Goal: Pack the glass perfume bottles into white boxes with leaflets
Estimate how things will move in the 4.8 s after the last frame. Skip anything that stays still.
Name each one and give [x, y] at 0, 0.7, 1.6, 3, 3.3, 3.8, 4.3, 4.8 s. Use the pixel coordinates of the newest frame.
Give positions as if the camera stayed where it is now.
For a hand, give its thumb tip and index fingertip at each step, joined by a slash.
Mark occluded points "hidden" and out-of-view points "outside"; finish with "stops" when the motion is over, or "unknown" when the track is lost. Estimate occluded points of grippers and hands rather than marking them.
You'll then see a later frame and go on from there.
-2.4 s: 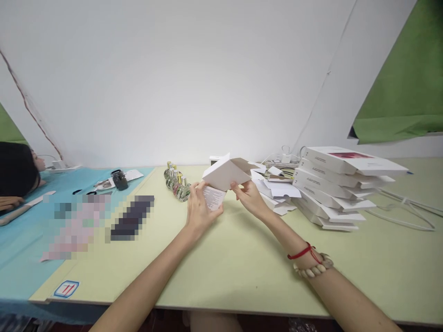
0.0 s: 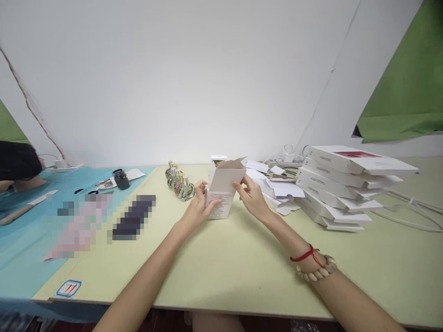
left hand: [218, 200]/[209, 186] [215, 196]/[208, 179] [213, 194]/[212, 181] [205, 188]/[207, 185] [205, 188]/[206, 188] [213, 192]/[205, 184] [216, 196]/[202, 176] [190, 187]/[180, 179]
right hand: [234, 182]/[230, 177] [232, 184]/[231, 184] [231, 190]/[226, 185] [223, 195]/[221, 182] [223, 195]/[221, 185] [223, 195]/[231, 176] [222, 200]/[229, 176] [222, 207]/[229, 180]

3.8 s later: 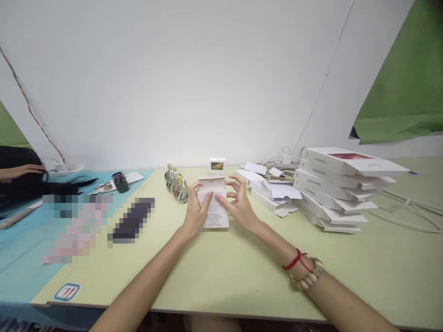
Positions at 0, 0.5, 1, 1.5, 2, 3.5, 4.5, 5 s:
white perfume box with printed text: [215, 207] [213, 200] [213, 199] [213, 199] [211, 198] [223, 194] stops
round glass perfume bottle: [182, 194] [182, 194] [185, 191] [186, 192] [188, 193] [194, 194] stops
glass perfume bottle with gold cap: [177, 187] [177, 187] [177, 187] [177, 187] [177, 187] [181, 188] [186, 192] [186, 192]
left hand: [210, 195]/[203, 186] [213, 199]/[199, 178] [188, 189]/[178, 181] [189, 195]/[182, 192] [195, 196]/[188, 191] [195, 200]/[190, 190] [178, 192]/[170, 187] [175, 192]/[170, 192]
right hand: [220, 197]/[228, 178] [219, 202]/[226, 178] [219, 209]/[227, 183] [221, 200]/[231, 179] [222, 200]/[221, 189] [230, 189]/[232, 184] [230, 190]/[232, 183] [223, 200]/[225, 189]

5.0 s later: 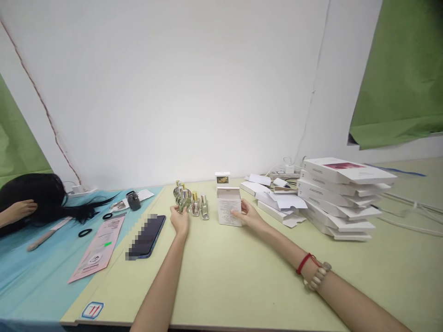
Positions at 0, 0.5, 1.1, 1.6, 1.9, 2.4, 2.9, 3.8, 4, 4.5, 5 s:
white perfume box with printed text: [229, 207] [229, 208] [234, 199] [232, 200] [230, 201] [230, 201] [222, 204] [221, 228] [237, 238] [235, 223] [232, 223]
round glass perfume bottle with silver cap: [184, 201] [198, 200] [233, 219] [235, 223] [235, 223] [235, 223] [231, 226] [244, 202] [245, 199] [242, 200] hidden
round glass perfume bottle: [205, 210] [205, 210] [205, 210] [205, 210] [202, 205] [189, 204] stops
glass perfume bottle with gold cap: [195, 207] [195, 207] [195, 207] [195, 203] [195, 201] [183, 199] stops
left hand: [185, 208]/[180, 208] [192, 197]/[190, 196] [237, 220]/[228, 212] [214, 208]/[201, 196] [207, 208]/[193, 199] [188, 206]/[181, 197] [222, 210]/[217, 196] [226, 217]/[216, 206] [242, 228]/[232, 212] [238, 223]/[224, 206] [235, 221]/[222, 207]
right hand: [231, 213]/[232, 202] [231, 213]/[230, 202] [237, 208]/[239, 196] [237, 209]/[239, 196] [237, 209]/[238, 197] [237, 208]/[238, 197] [232, 212]/[229, 203] [243, 196]/[249, 185] [245, 193]/[255, 180] [239, 199]/[248, 180] [232, 205]/[230, 209]

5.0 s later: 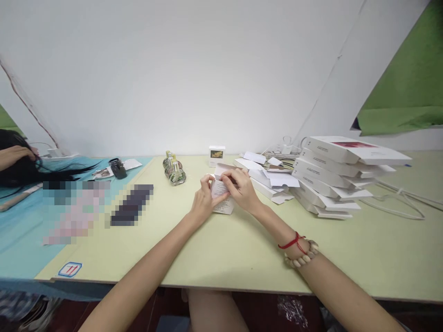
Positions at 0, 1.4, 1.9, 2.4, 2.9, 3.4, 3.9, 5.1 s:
white perfume box with printed text: [222, 196] [218, 186] [220, 188] stops
left hand: [226, 195]/[213, 180] [217, 187]/[208, 168] [213, 180]/[212, 170] [209, 176]/[215, 174] [209, 180]/[213, 173] [195, 192]/[192, 185] [193, 190]/[188, 184] [214, 181]/[220, 176]
right hand: [225, 178]/[223, 182] [229, 178]/[226, 166] [232, 177]/[224, 170] [237, 172]/[231, 170] [228, 178]/[222, 175] stops

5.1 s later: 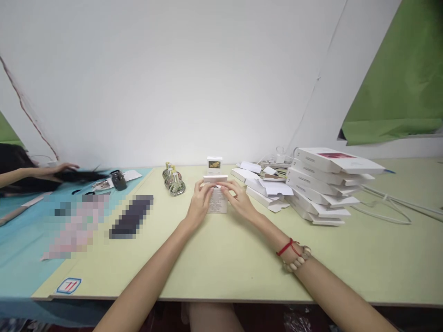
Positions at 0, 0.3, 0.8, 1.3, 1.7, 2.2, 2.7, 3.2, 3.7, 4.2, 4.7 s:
white perfume box with printed text: [217, 199] [217, 199] [216, 200] [216, 200] [216, 200] [217, 200] [216, 200] [215, 199] [216, 192] [205, 191] [212, 181]
left hand: [212, 191]/[218, 186] [212, 191]/[218, 187] [212, 190]/[210, 188] [208, 189]/[213, 184] [209, 189]/[213, 187] [210, 189]/[213, 187] [210, 191]/[214, 185] [212, 193]/[215, 186] [215, 200]/[203, 182] [213, 198]/[208, 189] [207, 205]/[202, 192]
right hand: [223, 190]/[217, 185] [227, 186]/[233, 171] [225, 187]/[223, 184] [226, 187]/[219, 183] [225, 189]/[218, 184] [225, 189]/[219, 186] [221, 195]/[215, 184] [221, 193]/[216, 186] [218, 205]/[227, 181] [214, 207]/[218, 185] [217, 194]/[223, 185]

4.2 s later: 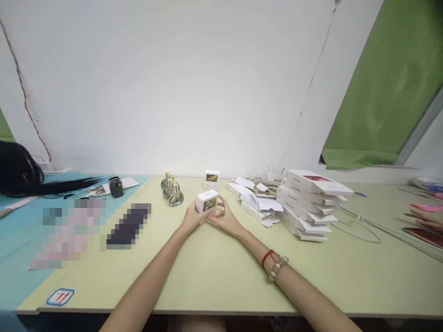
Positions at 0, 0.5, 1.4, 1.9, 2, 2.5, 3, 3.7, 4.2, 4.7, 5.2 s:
white perfume box with printed text: [207, 203] [212, 195] [209, 183] [216, 183] stops
pale white folded cardboard insert: [269, 204] [269, 204] [269, 204] [269, 204] [269, 204] [269, 204] [268, 205] [209, 198] [208, 205] [212, 206] [213, 214]
left hand: [212, 210]/[207, 202] [204, 218]/[199, 204] [212, 220]/[211, 216] [206, 217]/[206, 213] [205, 217]/[204, 212] [205, 218]/[203, 213] [204, 218]/[203, 213] [199, 198]/[211, 202] [203, 200]/[206, 198] [204, 198]/[209, 198] [206, 202]/[211, 201]
right hand: [211, 219]/[216, 199] [214, 207]/[219, 199] [216, 192]/[218, 187] [217, 203]/[215, 201] [216, 206]/[214, 203] [235, 200]/[230, 196] [251, 206]/[249, 196] [206, 210]/[200, 212] [206, 208]/[216, 192] [207, 208]/[221, 192] [218, 201]/[218, 199]

